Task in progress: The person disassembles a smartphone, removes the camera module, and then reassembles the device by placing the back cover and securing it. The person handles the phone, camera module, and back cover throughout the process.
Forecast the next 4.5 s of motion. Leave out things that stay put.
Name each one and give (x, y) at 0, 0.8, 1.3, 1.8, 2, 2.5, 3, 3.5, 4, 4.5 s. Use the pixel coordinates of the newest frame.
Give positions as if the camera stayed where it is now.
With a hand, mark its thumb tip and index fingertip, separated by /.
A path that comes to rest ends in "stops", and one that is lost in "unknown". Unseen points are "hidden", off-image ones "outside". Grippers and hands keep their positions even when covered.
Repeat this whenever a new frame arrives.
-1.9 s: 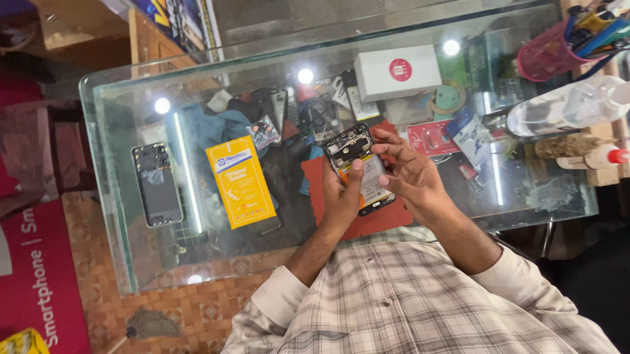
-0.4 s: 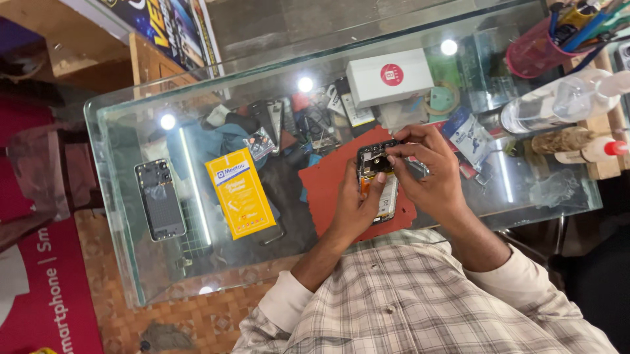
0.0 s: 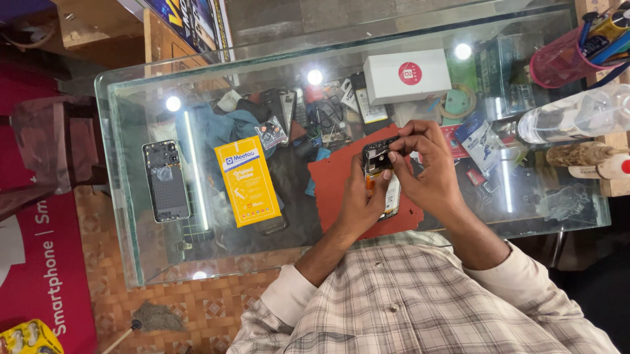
opened smartphone body with battery: (382, 182) (380, 178) (375, 178) (372, 184) (370, 182) (366, 178) (364, 177) (359, 178) (348, 168) (348, 168)
black phone motherboard: (381, 154) (379, 154) (372, 155) (372, 153) (377, 144) (398, 158) (391, 194) (389, 192) stops
small clear plastic parts bag: (271, 133) (271, 133) (271, 133) (271, 133) (271, 133) (271, 133) (275, 137) (325, 161) (362, 170) (384, 178)
left hand: (387, 171)/(378, 157) (384, 172)/(374, 155) (376, 171)/(366, 155) (375, 172)/(370, 155) (370, 177)/(360, 156) (356, 163)/(343, 147) (279, 139)/(269, 124) (326, 163)/(320, 153) (357, 172)/(355, 158) (379, 178)/(383, 167)
right hand: (394, 155)/(395, 149) (390, 157)/(394, 148) (395, 151)/(401, 129) (396, 145)/(400, 138) (397, 142)/(402, 137) (414, 155)/(413, 146) (394, 179)/(389, 167) (360, 223)/(362, 173) (382, 178)/(376, 160) (393, 161)/(398, 173)

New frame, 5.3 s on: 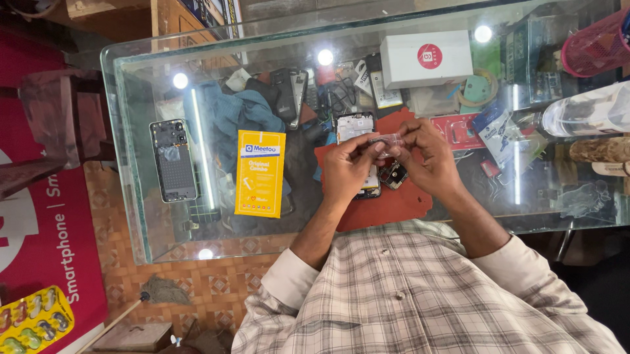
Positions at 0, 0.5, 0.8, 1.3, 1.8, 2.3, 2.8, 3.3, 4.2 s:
small clear plastic parts bag: (388, 146) (389, 134) (388, 128) (376, 129) (391, 143) (405, 146) (532, 129) (538, 119) (547, 113)
clear plastic bottle: (589, 111) (589, 111) (589, 111) (589, 111) (589, 111) (589, 111) (589, 111) (589, 111) (627, 95)
left hand: (380, 147)/(380, 135) (385, 144)/(384, 116) (386, 136)/(386, 117) (368, 132)/(363, 116) (388, 154)/(385, 142) (404, 160)/(400, 160) (416, 161)/(410, 158) (444, 173)/(438, 165) (538, 171)/(540, 125)
right hand: (393, 151)/(397, 144) (403, 135)/(402, 131) (407, 135)/(410, 128) (410, 133)/(412, 125) (405, 141)/(407, 145) (412, 157)/(408, 154) (521, 140)/(532, 135) (547, 125)/(552, 135) (625, 102)/outside

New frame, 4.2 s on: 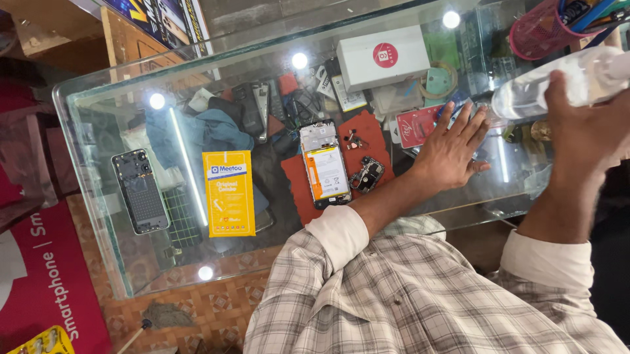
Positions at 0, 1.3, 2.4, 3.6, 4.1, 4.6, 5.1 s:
black phone motherboard: (367, 174) (370, 174) (329, 175) (331, 173) (342, 156) stops
small clear plastic parts bag: (482, 111) (461, 128) stops
clear plastic bottle: (556, 86) (508, 106) stops
small camera module: hidden hidden (351, 146) (360, 155) (353, 156) stops
left hand: (489, 166)/(486, 120) (374, 187)/(350, 173) (314, 182)/(311, 169) (320, 177)/(310, 157) (352, 163)/(345, 149) (347, 163)/(346, 148) (348, 161)/(344, 154)
right hand: (555, 93)/(601, 64) (361, 155)/(363, 149) (356, 156)/(357, 147) (360, 157)/(354, 151) (360, 155)/(353, 145) stops

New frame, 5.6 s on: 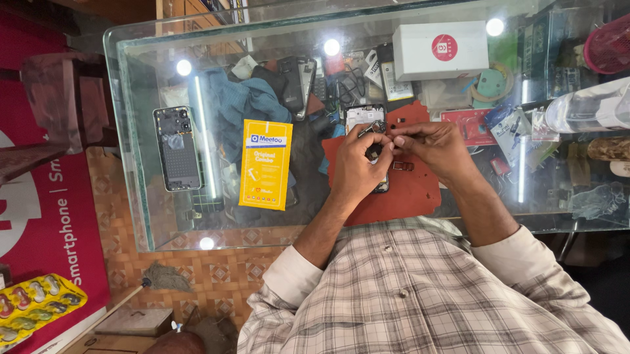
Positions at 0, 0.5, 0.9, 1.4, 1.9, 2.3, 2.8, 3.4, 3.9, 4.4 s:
black phone motherboard: (373, 142) (370, 138) (367, 139) (354, 145) (358, 148) (371, 158) (381, 167) (386, 169) (384, 170) (381, 167)
small camera module: (393, 141) (392, 139) (389, 138) (374, 145) (380, 150) (389, 159) (396, 156) stops
left hand: (392, 146)/(388, 143) (388, 143)/(385, 141) (386, 142)/(382, 141) (372, 149)/(367, 148) (376, 154)/(374, 152) (386, 165)/(384, 159) (383, 165)/(384, 147) (391, 168)/(389, 144) stops
right hand: (400, 139)/(395, 132) (403, 140)/(399, 129) (406, 134)/(405, 124) (415, 132)/(406, 120) (426, 130)/(423, 119) (397, 164)/(394, 152) (407, 161)/(403, 147) (403, 161)/(397, 148) (402, 162)/(395, 148) (401, 166)/(398, 153)

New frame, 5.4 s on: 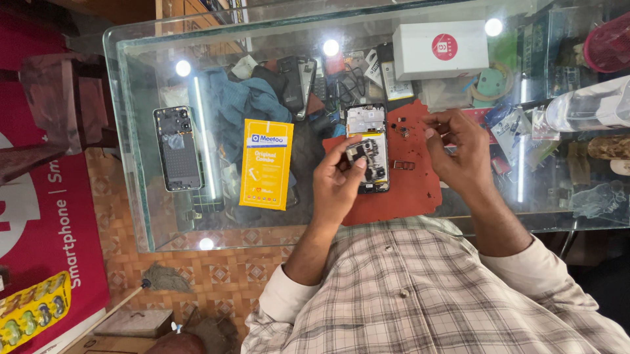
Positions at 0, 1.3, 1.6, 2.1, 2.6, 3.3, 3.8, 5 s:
black phone motherboard: (366, 160) (368, 164) (376, 163) (380, 161) (380, 161) (375, 166) (372, 168) (357, 162)
left hand: (364, 162)/(360, 139) (364, 163)/(360, 143) (371, 165)/(367, 144) (384, 170)/(372, 142) (390, 172)/(373, 147) (389, 172)/(370, 150) (384, 172)/(368, 155) (353, 160)/(352, 145)
right hand: (428, 131)/(426, 124) (416, 151)/(410, 146) (414, 165)/(409, 161) (403, 167)/(405, 151) (405, 161)/(417, 145) (402, 167)/(419, 151) (397, 173)/(414, 155) (407, 125)/(410, 117)

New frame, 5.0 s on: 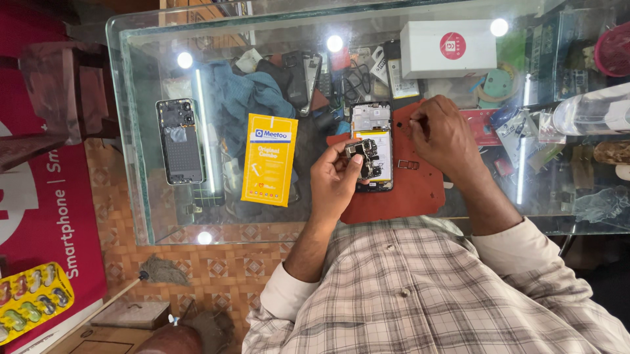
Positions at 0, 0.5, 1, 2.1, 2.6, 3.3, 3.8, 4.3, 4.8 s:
black phone motherboard: (364, 159) (377, 166) (393, 173) (396, 182) (402, 183) (364, 157) (371, 155) (380, 155) (374, 163)
tiny black phone component: hidden hidden hidden hidden hidden (399, 126) (399, 128) (399, 139) (403, 150)
left hand: (360, 157)/(359, 142) (370, 164)/(370, 146) (381, 170)/(381, 149) (396, 178)/(396, 154) (401, 175)/(403, 155) (352, 150)/(350, 143) (357, 151)/(354, 140) (367, 158)/(362, 141) (384, 167)/(379, 153)
right hand: (415, 123)/(419, 115) (421, 157)/(419, 146) (411, 157)/(414, 149) (410, 168)/(405, 161) (406, 162)/(405, 162) (410, 173)/(412, 168) (403, 130)/(407, 127) (403, 143)/(405, 139) (412, 149)/(409, 147)

